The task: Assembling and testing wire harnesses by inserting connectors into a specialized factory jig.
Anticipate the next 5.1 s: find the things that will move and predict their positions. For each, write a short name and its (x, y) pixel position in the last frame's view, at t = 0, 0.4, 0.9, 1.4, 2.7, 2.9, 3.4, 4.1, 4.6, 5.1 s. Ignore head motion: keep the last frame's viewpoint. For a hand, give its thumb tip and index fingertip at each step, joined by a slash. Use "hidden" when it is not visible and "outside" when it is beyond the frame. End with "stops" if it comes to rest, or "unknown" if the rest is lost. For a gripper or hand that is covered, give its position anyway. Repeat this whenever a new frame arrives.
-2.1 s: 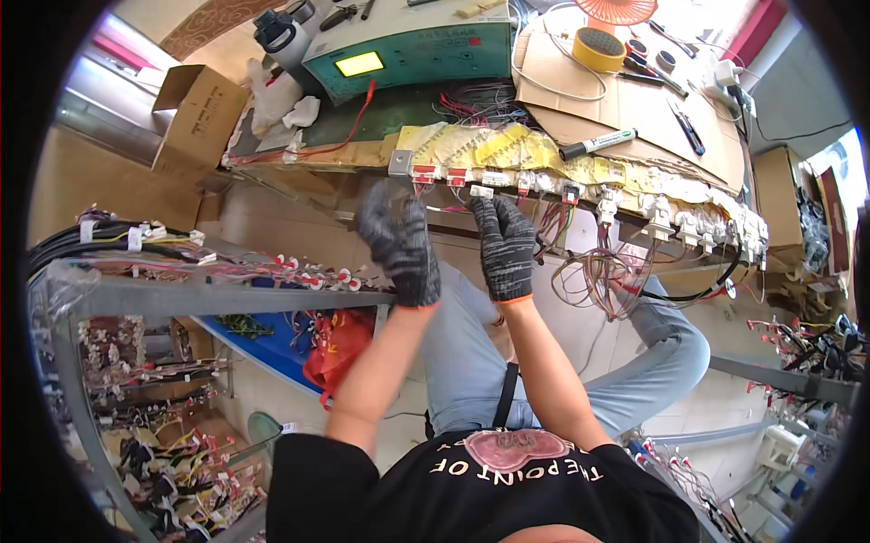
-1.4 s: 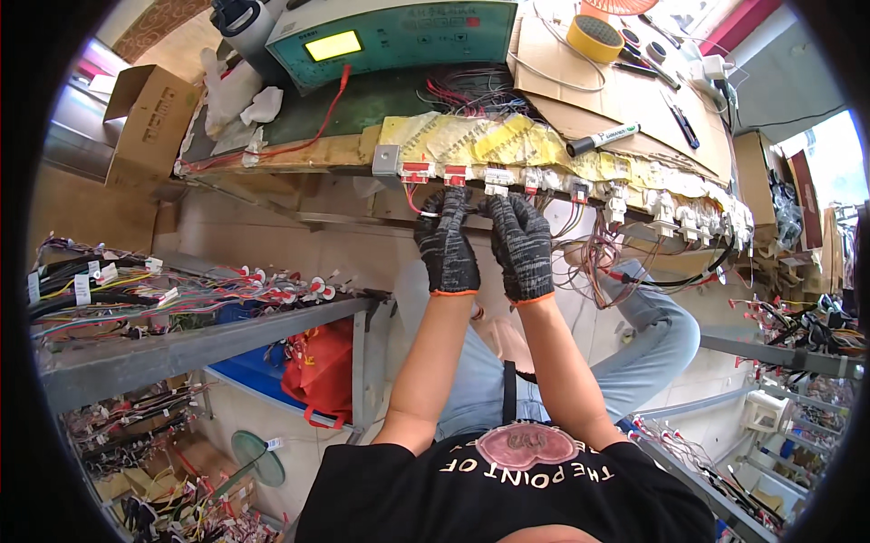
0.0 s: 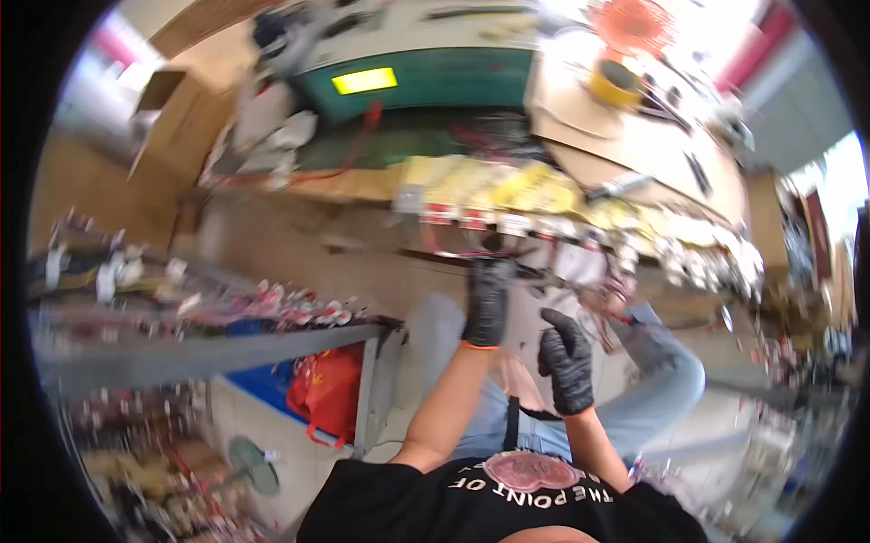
multicolored wire harness with connectors: (598, 285) (607, 301) (613, 299) (598, 305) (588, 305) (585, 305) (585, 309) (599, 308) (591, 307) (584, 312)
marker pen with black cap: (618, 187) (618, 187) (618, 187) (618, 187) (618, 187) (618, 187) (618, 187) (618, 187) (661, 230) (643, 236)
left hand: (480, 275)/(484, 258) (451, 300)/(448, 280) (445, 309)/(445, 292) (450, 313)/(447, 297) (448, 238)/(448, 233) (448, 238)/(447, 233) (451, 235)/(455, 230) (573, 216)/(560, 191) (574, 309)/(572, 281) (563, 265)/(569, 241)
right hand: (547, 334)/(546, 315) (717, 296)/(728, 294) (717, 278)/(723, 276) (710, 276)/(716, 266) (719, 271)/(725, 262) (723, 270)/(726, 261) (723, 269)/(727, 258) (718, 275)/(726, 266) (624, 228)/(632, 228) (601, 219)/(613, 230)

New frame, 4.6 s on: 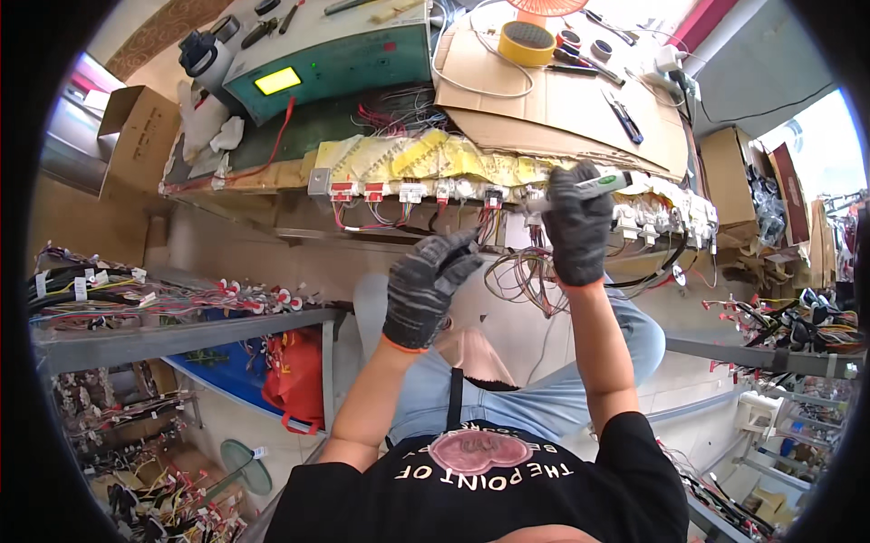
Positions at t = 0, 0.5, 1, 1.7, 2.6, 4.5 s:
multicolored wire harness with connectors: (523, 274) (507, 282) (548, 274) (524, 340) (562, 395) hidden
marker pen with black cap: (585, 189) (560, 194) (510, 127) stops
left hand: (490, 273)/(487, 245) (476, 230)/(478, 205) (485, 174)/(492, 143) (399, 385)/(402, 380) (500, 477)/(504, 463) (833, 297)/(841, 300)
right hand: (540, 189)/(550, 188) (509, 180)/(523, 190) (477, 251)/(482, 243) (595, 288)/(603, 268) (571, 334)/(569, 328) unknown

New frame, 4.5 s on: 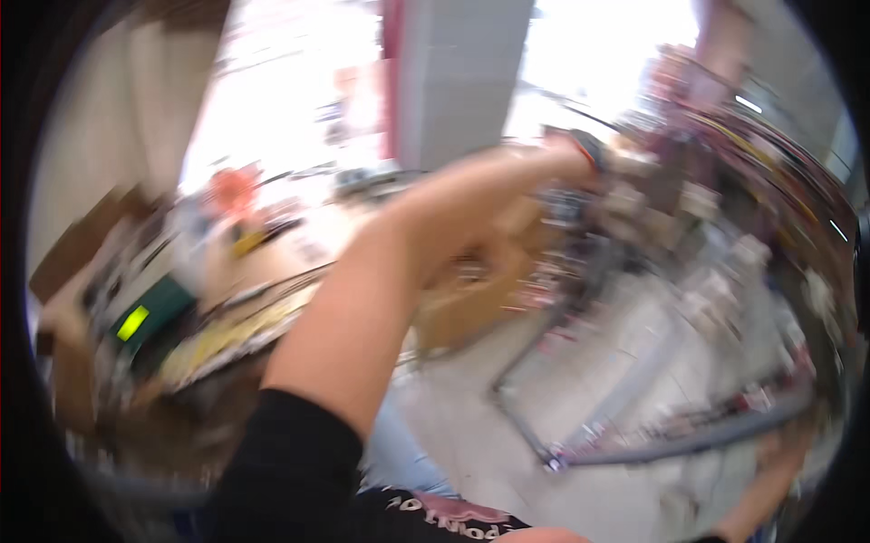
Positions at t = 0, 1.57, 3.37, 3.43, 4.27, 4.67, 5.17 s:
multicolored wire harness with connectors: hidden (226, 490) (377, 480) (366, 477) (279, 529) (253, 508) (263, 507)
left hand: (610, 181)/(625, 171) (256, 497)/(245, 488) (278, 482)/(280, 475) (267, 478)/(270, 470) (262, 522)/(248, 502) (259, 503)/(249, 485) (258, 491)/(258, 481)
right hand: (777, 268)/(796, 246) (348, 466)/(335, 458) (501, 464)/(513, 460) (494, 446)/(511, 430) (239, 427)/(231, 411) (206, 392)/(206, 398) (232, 401)/(221, 387)

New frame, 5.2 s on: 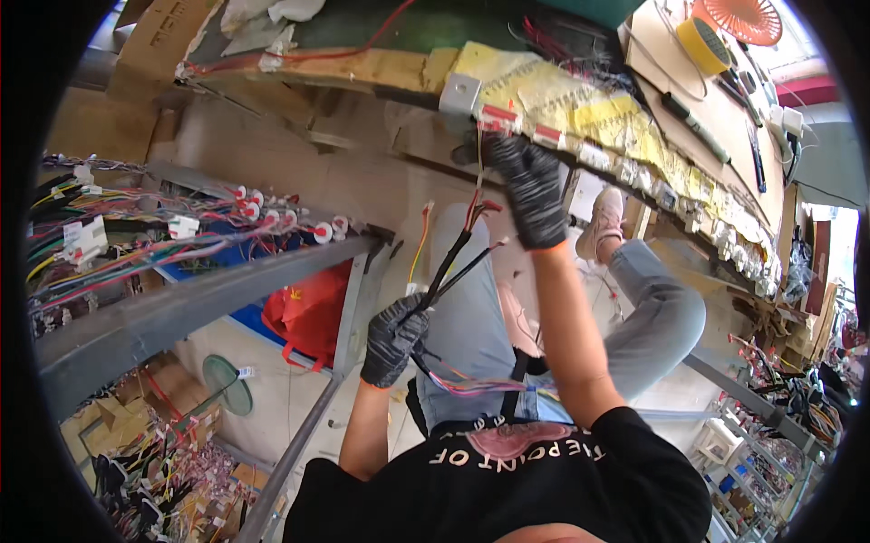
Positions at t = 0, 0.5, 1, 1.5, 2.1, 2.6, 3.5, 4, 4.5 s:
multicolored wire harness with connectors: (432, 369) (458, 370) (460, 362) (466, 352) (469, 348) (472, 347) (495, 358) (518, 357) (525, 348)
left hand: (418, 320)/(423, 301) (441, 307)/(462, 301) (457, 298)/(478, 291) (466, 290)/(487, 282) (462, 279)/(483, 274) (460, 272)/(482, 265) (483, 272)/(508, 260) (541, 279)/(567, 283) (565, 300)/(580, 286)
right hand: (496, 181)/(488, 146) (537, 229)/(518, 199) (521, 191)/(522, 183) (524, 169)/(521, 161) (545, 194)/(545, 162) (575, 185)/(556, 177) (588, 222)/(573, 200) (594, 186)/(575, 195) (589, 190)/(578, 197)

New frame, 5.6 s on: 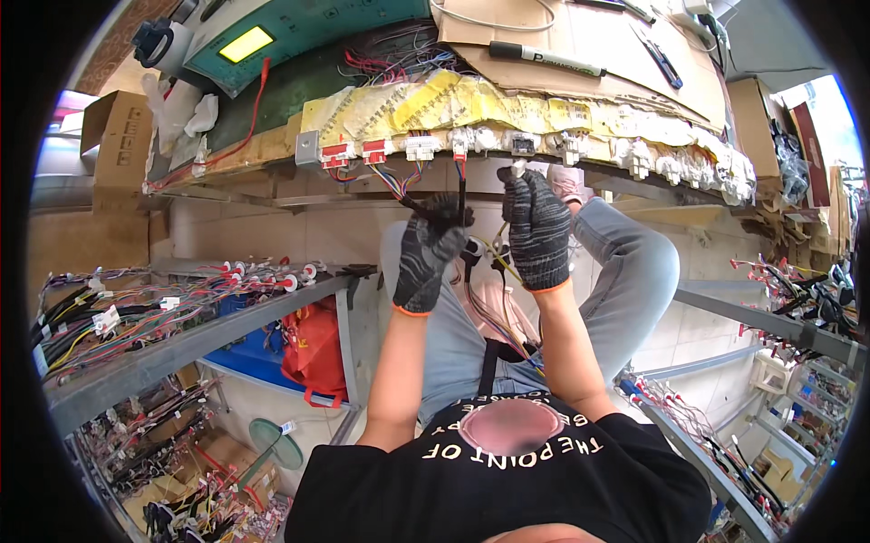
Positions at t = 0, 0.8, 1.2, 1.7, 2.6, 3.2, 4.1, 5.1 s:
multicolored wire harness with connectors: (483, 299) (487, 297) (484, 292) (495, 292) (531, 329) (522, 309) (496, 293) (500, 289)
left hand: (445, 220)/(454, 202) (438, 216)/(426, 202) (572, 326)/(580, 295) (535, 296)/(532, 285) (569, 412)/(585, 411) (542, 333)/(540, 321) (432, 284)/(428, 264) (464, 279)/(465, 263)
right hand: (518, 188)/(509, 188) (532, 175)/(504, 183) (526, 173)/(497, 185) (555, 192)/(558, 163) (736, 271)/(733, 254) (710, 257)/(720, 229) (677, 230)/(712, 225) (542, 318)/(540, 297)

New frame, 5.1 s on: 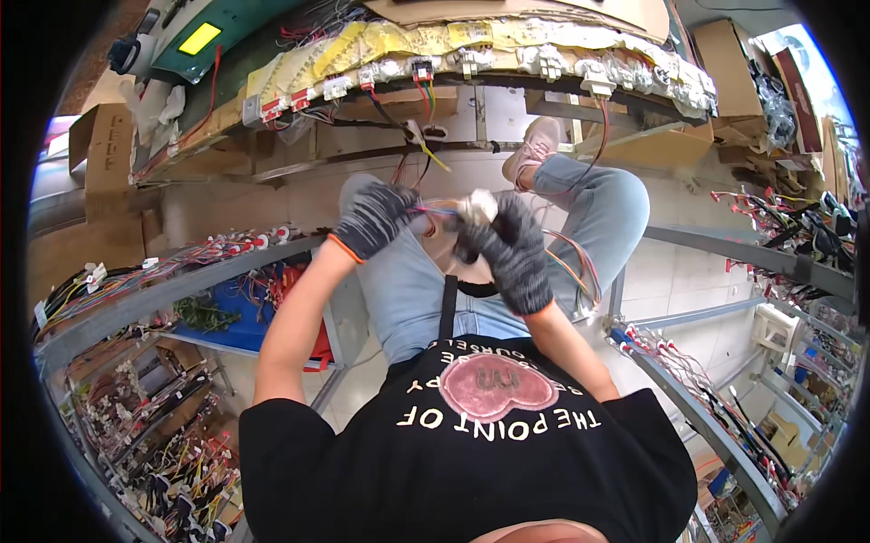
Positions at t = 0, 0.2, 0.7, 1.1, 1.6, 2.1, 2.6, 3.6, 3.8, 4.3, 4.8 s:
multicolored wire harness with connectors: (438, 214) (445, 226) (461, 223) (470, 222) (481, 221) (466, 263) (496, 249) (520, 216) (548, 212) (534, 178) (538, 164)
left hand: (411, 214)/(411, 198) (421, 229)/(425, 215) (441, 220)/(455, 190) (449, 227)/(468, 215) (482, 207)/(480, 196) (498, 297)/(509, 249) (511, 276)/(510, 262) (534, 195)/(535, 178) (538, 177)/(561, 172) (509, 178)/(509, 138) (508, 126)/(512, 111)
right hand: (469, 232)/(468, 212) (463, 174)/(468, 143) (463, 119)/(468, 117) (468, 102)/(472, 100) (489, 145)/(500, 132) (541, 275)/(543, 260) (620, 246)/(629, 239) (637, 178)/(627, 165) (638, 146)/(630, 122) (614, 115)/(630, 100) (664, 191)/(680, 193)

